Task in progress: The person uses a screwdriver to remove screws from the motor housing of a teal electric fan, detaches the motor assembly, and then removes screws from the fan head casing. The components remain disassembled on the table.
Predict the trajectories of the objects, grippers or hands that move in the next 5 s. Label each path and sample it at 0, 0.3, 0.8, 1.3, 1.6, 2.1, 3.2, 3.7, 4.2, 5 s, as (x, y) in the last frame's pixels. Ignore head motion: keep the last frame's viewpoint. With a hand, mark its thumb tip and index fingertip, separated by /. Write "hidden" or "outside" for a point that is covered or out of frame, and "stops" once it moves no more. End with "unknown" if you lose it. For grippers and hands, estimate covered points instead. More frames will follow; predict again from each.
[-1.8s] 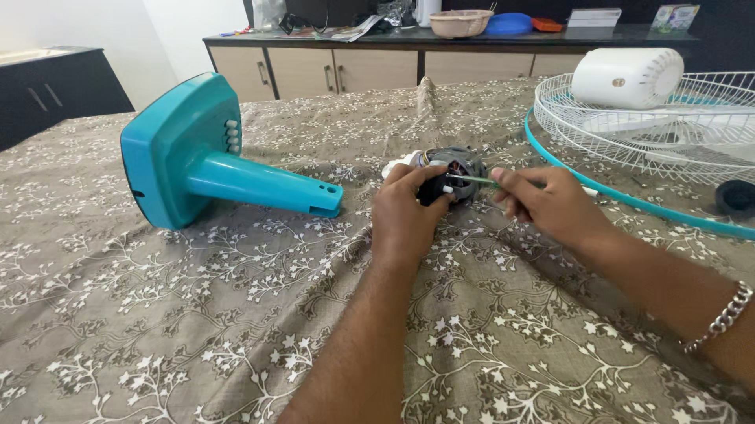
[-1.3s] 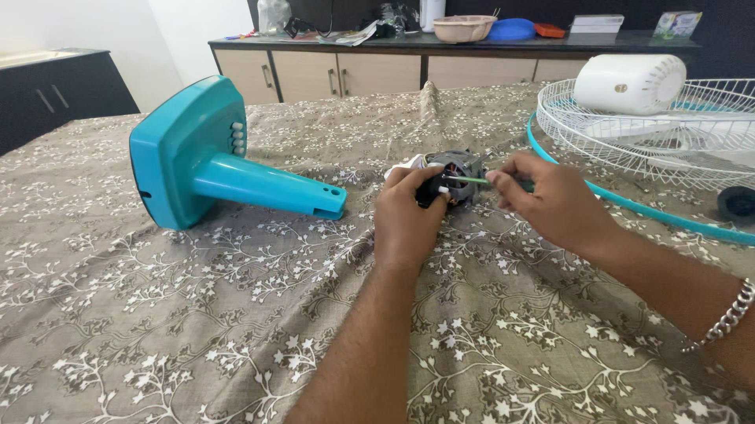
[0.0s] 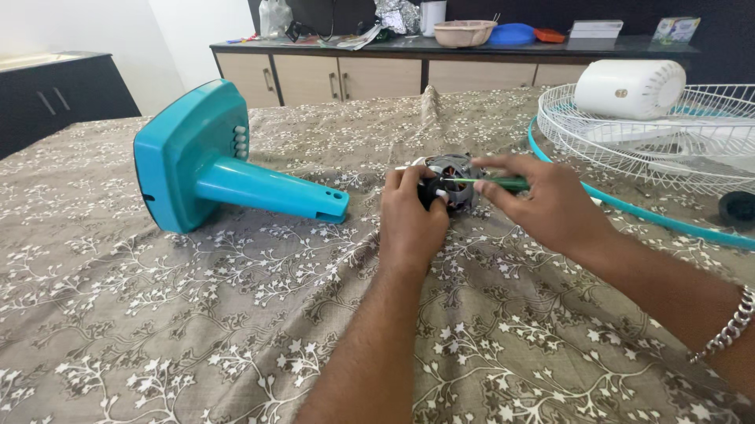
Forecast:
green-handled screwdriver: (487, 181) (486, 183) (484, 192) (482, 189) (482, 187) (481, 189) (473, 179) (484, 140) (463, 139) (439, 135)
left hand: (442, 198)/(429, 176) (439, 201)/(429, 177) (446, 202)/(425, 179) (448, 201)/(425, 180) (448, 206)/(427, 180) (450, 209)/(429, 180) (453, 215)/(427, 169) (454, 221)/(434, 173) stops
right hand: (478, 189)/(475, 165) (484, 186)/(486, 185) (478, 204)/(488, 204) (476, 194)/(484, 205) (486, 185)/(480, 200) (485, 187)/(476, 201) (484, 186)/(481, 185) (500, 98)/(488, 116) (462, 113)/(456, 119) (448, 97)/(429, 133)

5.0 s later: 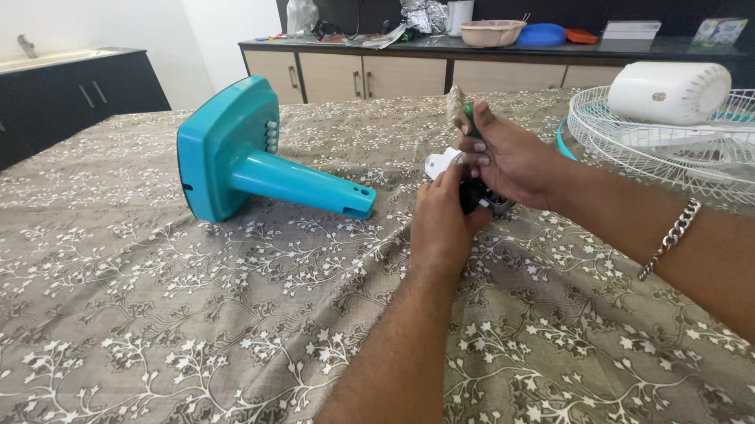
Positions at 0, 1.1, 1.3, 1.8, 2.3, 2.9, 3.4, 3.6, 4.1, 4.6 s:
green-handled screwdriver: (475, 134) (524, 168) (514, 198) (513, 194) (529, 177) (492, 175) (519, 164) (563, 161) (593, 170) (500, 219)
left hand: (483, 223)/(465, 167) (482, 205)/(462, 168) (481, 201)/(456, 173) (476, 203)/(455, 174) (476, 206)/(458, 171) (479, 212)/(465, 176) (478, 205)/(457, 174) (478, 215)/(459, 169) (466, 218)/(466, 162) (466, 220)/(469, 156)
right hand: (488, 96)/(464, 133) (532, 168)/(537, 164) (520, 206)/(520, 197) (523, 190)/(530, 211) (511, 180)/(505, 191) (477, 185)/(486, 189) (502, 184)/(513, 182) (542, 179)/(553, 181) (573, 183)/(580, 187) (500, 219)/(489, 223)

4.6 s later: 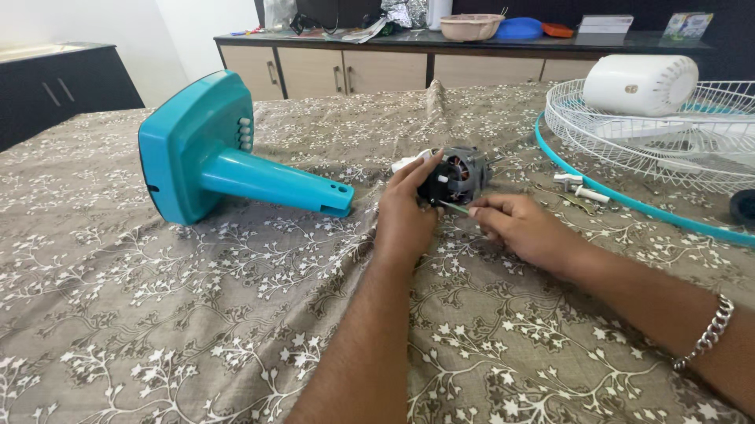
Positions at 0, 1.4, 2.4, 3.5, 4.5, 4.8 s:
green-handled screwdriver: (474, 212) (484, 207) (484, 204) (482, 198) stops
right hand: (474, 212)/(464, 217) (467, 207)/(475, 215) (468, 208)/(470, 206) (470, 206)/(464, 195) (465, 203)/(460, 201) (463, 200)/(465, 187)

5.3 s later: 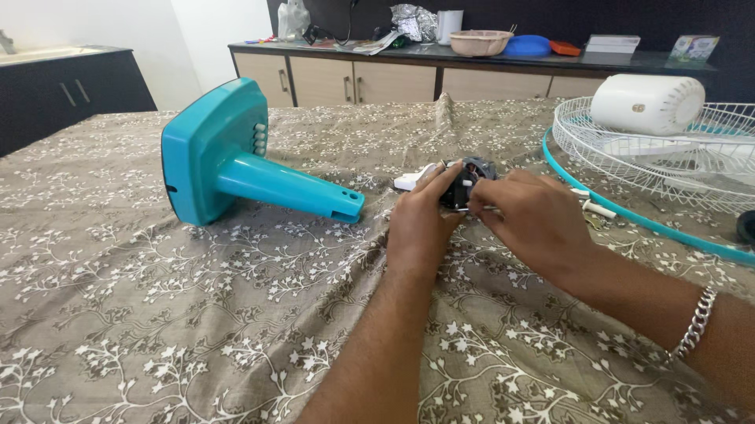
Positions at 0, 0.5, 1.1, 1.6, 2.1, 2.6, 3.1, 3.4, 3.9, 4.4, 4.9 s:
green-handled screwdriver: (490, 208) (499, 219) (504, 204) (495, 217) (501, 221) (502, 229) (500, 228) (500, 226) (500, 229) (501, 228) (502, 218)
left hand: (463, 221)/(458, 160) (454, 222)/(451, 156) (468, 229)/(473, 170) (472, 224)/(470, 169) (466, 231)/(465, 172) (465, 233)/(469, 171) (463, 231)/(470, 172) (463, 229)/(473, 174) (466, 234)/(474, 175) (464, 232)/(475, 177) (478, 229)/(472, 176)
right hand: (479, 214)/(480, 204) (489, 203)/(481, 206) (508, 207)/(493, 196) (496, 217)/(487, 228) (505, 224)/(492, 228) (496, 234)/(494, 232) (496, 229)/(487, 231) (500, 230)/(488, 235) (499, 232)/(490, 240) (496, 235)/(499, 236) (482, 222)/(493, 225)

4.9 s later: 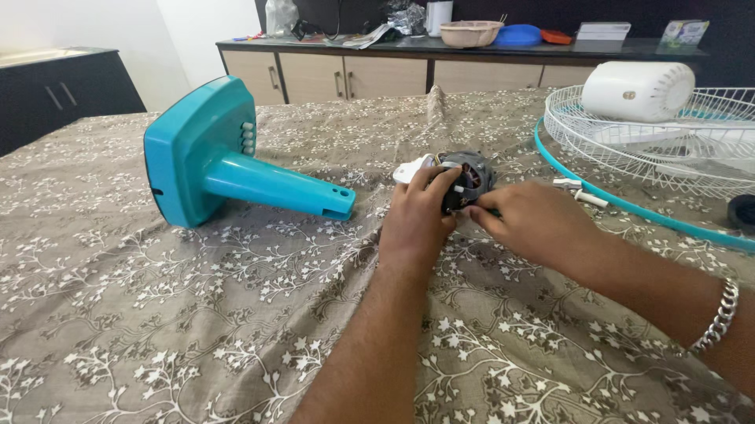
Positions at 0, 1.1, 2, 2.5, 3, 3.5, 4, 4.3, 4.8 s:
green-handled screwdriver: (487, 211) (486, 213) (482, 214) (478, 214) (484, 207) (466, 220) (411, 220) (413, 217) (421, 206)
grey fan motor with black gearbox: (459, 180) (454, 178) (455, 180) (457, 178) (449, 179) (448, 175) (438, 189) (438, 185) (447, 175)
left hand: (465, 222)/(457, 169) (457, 225)/(450, 169) (455, 228)/(453, 169) (457, 214)/(456, 168) (417, 211)/(393, 170) (455, 196)/(456, 192) (418, 213)/(409, 221) (418, 231)/(410, 223) (419, 207)/(417, 198)
right hand: (467, 215)/(479, 218) (468, 218)/(475, 213) (472, 218)/(480, 232) (464, 226)/(459, 207) (489, 208)/(481, 222) (463, 213)/(449, 203) (443, 233)/(426, 167) (440, 211)/(424, 174) (453, 194)/(445, 156)

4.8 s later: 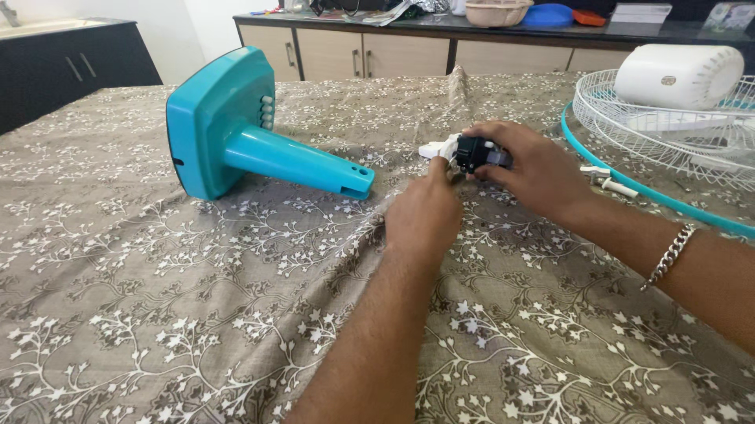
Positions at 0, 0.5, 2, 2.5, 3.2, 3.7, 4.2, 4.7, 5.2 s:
green-handled screwdriver: (444, 186) (444, 181) (440, 187) (463, 144) (502, 200) (510, 196) (513, 198) (515, 197) (519, 204)
left hand: (442, 187)/(439, 177) (478, 180)/(443, 189) (449, 178)/(426, 190) (456, 135)/(455, 138) (454, 195)/(458, 139) (457, 195)/(473, 142) (467, 203)/(474, 145) (466, 204)/(476, 143) (474, 207)/(478, 148)
right hand: (478, 175)/(472, 134) (477, 172)/(469, 131) (478, 184)/(467, 138) (488, 163)/(474, 131) (509, 199)/(497, 198) (501, 198)/(494, 193) (501, 202)/(494, 198) (500, 200)/(494, 199) (501, 204)/(507, 212)

